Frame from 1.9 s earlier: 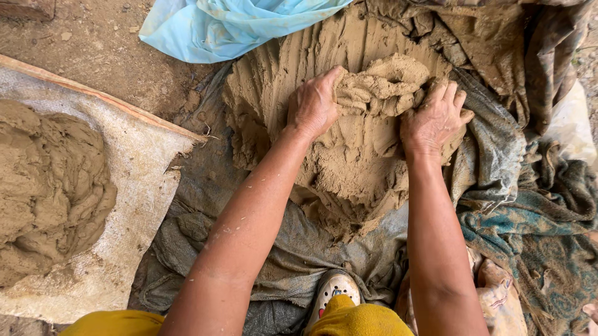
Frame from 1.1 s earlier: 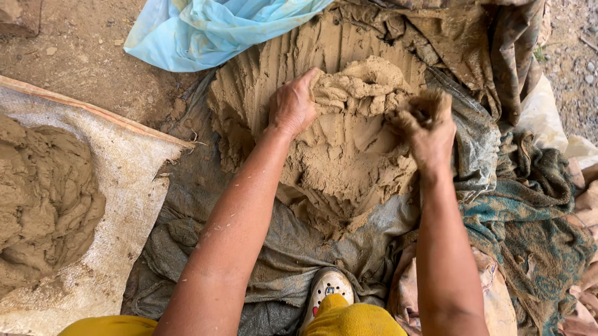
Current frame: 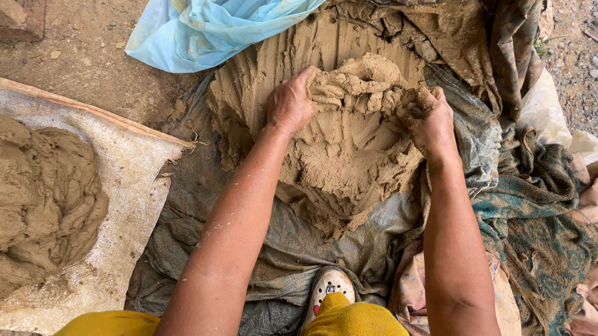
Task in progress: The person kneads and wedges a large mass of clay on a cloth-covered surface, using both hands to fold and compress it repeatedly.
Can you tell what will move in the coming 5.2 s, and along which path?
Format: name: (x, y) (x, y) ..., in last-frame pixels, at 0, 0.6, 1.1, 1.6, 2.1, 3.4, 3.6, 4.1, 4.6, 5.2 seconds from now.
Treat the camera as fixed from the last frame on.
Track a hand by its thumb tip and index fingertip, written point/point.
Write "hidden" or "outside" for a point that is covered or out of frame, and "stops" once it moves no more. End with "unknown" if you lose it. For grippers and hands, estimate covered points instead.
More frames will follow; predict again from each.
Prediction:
lump of wet brown clay: (360, 86) (361, 86) (363, 92) (353, 86) (353, 140) (361, 99) (354, 112) (351, 121) (353, 142) (357, 105)
left hand: (298, 99)/(309, 67) (300, 94)/(310, 66) (301, 97)/(311, 67) (298, 102)/(308, 67) (326, 152)/(305, 79) (334, 106)/(323, 64) (335, 120)/(335, 67) (326, 113)/(344, 84) (329, 140)/(319, 81) (326, 85)/(337, 79)
right hand: (425, 90)/(428, 82) (381, 152)/(398, 124) (491, 198)/(484, 188) (382, 42)/(397, 38) (332, 192)/(360, 159) (365, 129)/(391, 65) (348, 147)/(375, 99) (373, 147)/(375, 113) (357, 176)/(374, 135) (377, 119)/(379, 106)

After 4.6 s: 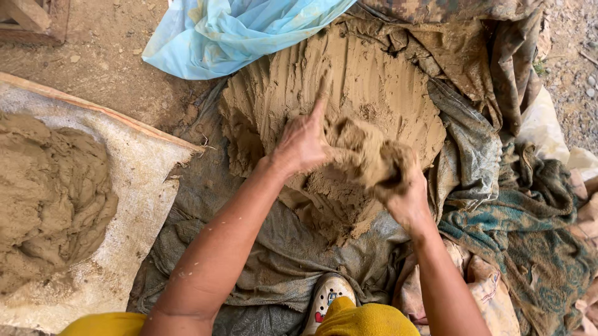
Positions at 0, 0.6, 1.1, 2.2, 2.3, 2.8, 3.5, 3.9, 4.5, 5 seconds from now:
lump of wet brown clay: (366, 151) (370, 115) (353, 127) (378, 162) (355, 178) (369, 183) (382, 187) (356, 203) (348, 195) (364, 175)
left hand: (343, 148)/(335, 91) (340, 95)/(351, 89) (338, 161)/(299, 104) (369, 182)/(397, 155) (360, 214)/(382, 181) (350, 195)/(372, 151) (374, 207)/(386, 124) (358, 209)/(374, 199) (354, 223)/(373, 211) (356, 177)/(379, 152)
right hand: (370, 184)/(387, 145) (389, 129)/(392, 117) (394, 139)/(390, 120) (372, 206)/(374, 185) (392, 204)/(393, 196) (376, 213)/(407, 167) (359, 221)/(409, 193) (415, 170)/(415, 161) (387, 152)/(386, 141) (370, 209)/(406, 163)

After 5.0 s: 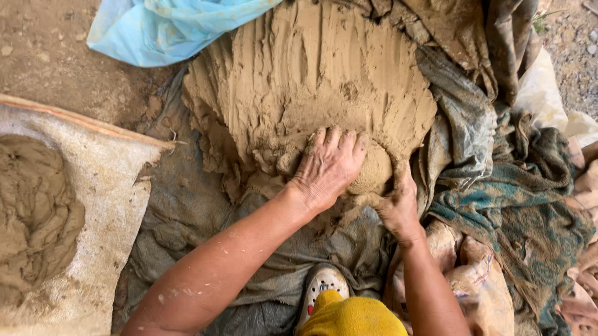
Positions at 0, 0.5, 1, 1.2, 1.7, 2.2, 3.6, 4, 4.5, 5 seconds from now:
lump of wet brown clay: (348, 163) (356, 135) (358, 134) (352, 135) (355, 136) (345, 218) (347, 177) (356, 110) (355, 98) (354, 100)
left hand: (339, 166)/(361, 138) (358, 164)/(355, 96) (299, 103)/(303, 108) (315, 133)/(307, 113) (302, 127)/(303, 100) (280, 196)/(277, 181) (322, 182)/(330, 154) (310, 117)/(314, 91) (308, 102)/(316, 93) (309, 112)/(316, 102)
right hand: (355, 200)/(392, 147) (391, 142)/(394, 127) (392, 135)/(396, 121) (391, 136)/(393, 123) (387, 135)/(394, 120) (376, 227)/(394, 218) (341, 194)/(368, 158) (371, 126)/(385, 92) (338, 184)/(346, 168) (321, 191)/(333, 177)

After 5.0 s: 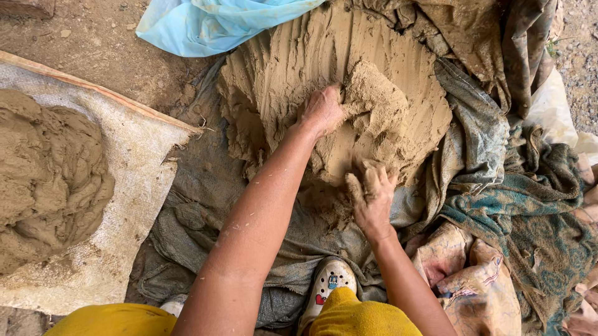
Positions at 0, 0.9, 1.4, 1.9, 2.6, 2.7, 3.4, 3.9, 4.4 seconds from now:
lump of wet brown clay: (374, 103) (374, 102) (374, 100) (376, 102) (374, 102) (376, 95) (376, 153) (376, 113) (366, 179)
left hand: (330, 110)/(337, 102) (328, 106)/(336, 88) (331, 108)/(338, 81) (335, 112)/(339, 92) (347, 104)/(339, 78) (339, 102)/(338, 74) (358, 192)/(351, 113) (351, 120)/(340, 114) (332, 201)/(362, 141)
right hand: (339, 181)/(350, 170) (349, 177)/(360, 153) (362, 189)/(364, 178) (360, 187)/(356, 176) (510, 176)/(518, 152) (457, 161)/(474, 134) (371, 192)/(404, 136) (392, 118)/(397, 111) (353, 199)/(392, 154)

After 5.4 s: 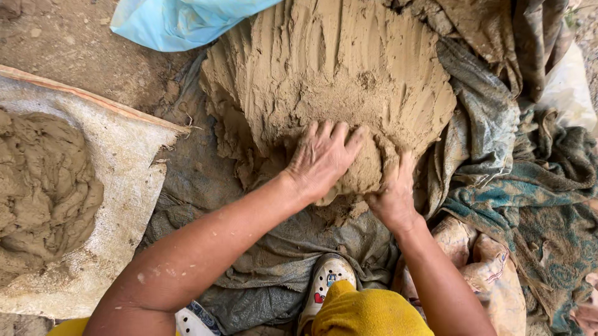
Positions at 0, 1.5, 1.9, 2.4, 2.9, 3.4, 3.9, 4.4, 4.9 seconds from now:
lump of wet brown clay: (360, 166) (359, 130) (353, 132) (327, 212) (353, 129) (361, 135) (360, 132) (348, 166) (371, 94)
left hand: (336, 161)/(364, 120) (349, 182)/(301, 120) (326, 158)/(294, 111) (301, 195)/(275, 179) (379, 148)/(416, 115) (365, 125)/(352, 88) (326, 114)/(342, 93) (340, 202)/(325, 112) (330, 81)/(344, 66)
right hand: (363, 187)/(386, 144) (390, 134)/(382, 113) (391, 123)/(391, 108) (355, 225)/(373, 224) (361, 199)/(378, 170) (368, 162)/(387, 119) (366, 146)/(384, 117) (352, 211)/(398, 149) (393, 116)/(403, 93)

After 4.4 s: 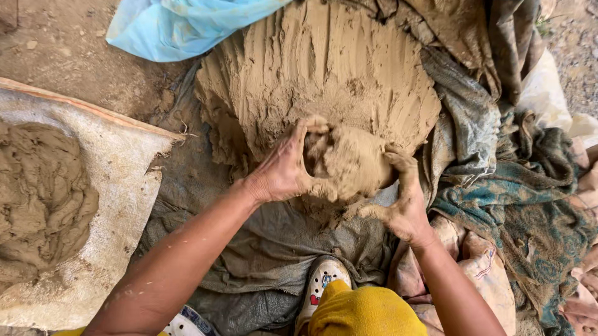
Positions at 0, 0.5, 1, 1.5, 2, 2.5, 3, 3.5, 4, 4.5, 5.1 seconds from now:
lump of wet brown clay: (348, 161) (367, 92) (351, 152) (368, 96) (361, 112) (360, 101) (388, 155) (352, 146) (353, 150) (352, 150) (358, 118)
left hand: (341, 195)/(325, 108) (328, 80)/(341, 65) (315, 159)/(350, 112) (326, 93)/(348, 68) (346, 150)/(329, 99) (312, 115)/(312, 76) (368, 128)/(381, 112) (348, 139)/(333, 67) (319, 133)/(323, 122) (316, 143)/(317, 99) (337, 127)/(323, 89)
right hand: (352, 205)/(396, 143) (389, 113)/(398, 90) (362, 187)/(383, 136) (386, 112)/(389, 88) (381, 116)/(390, 84) (381, 106)/(388, 84) (374, 182)/(414, 165) (376, 143)/(400, 100) (361, 165)/(376, 137) (366, 195)/(396, 143) (361, 124)/(375, 105)

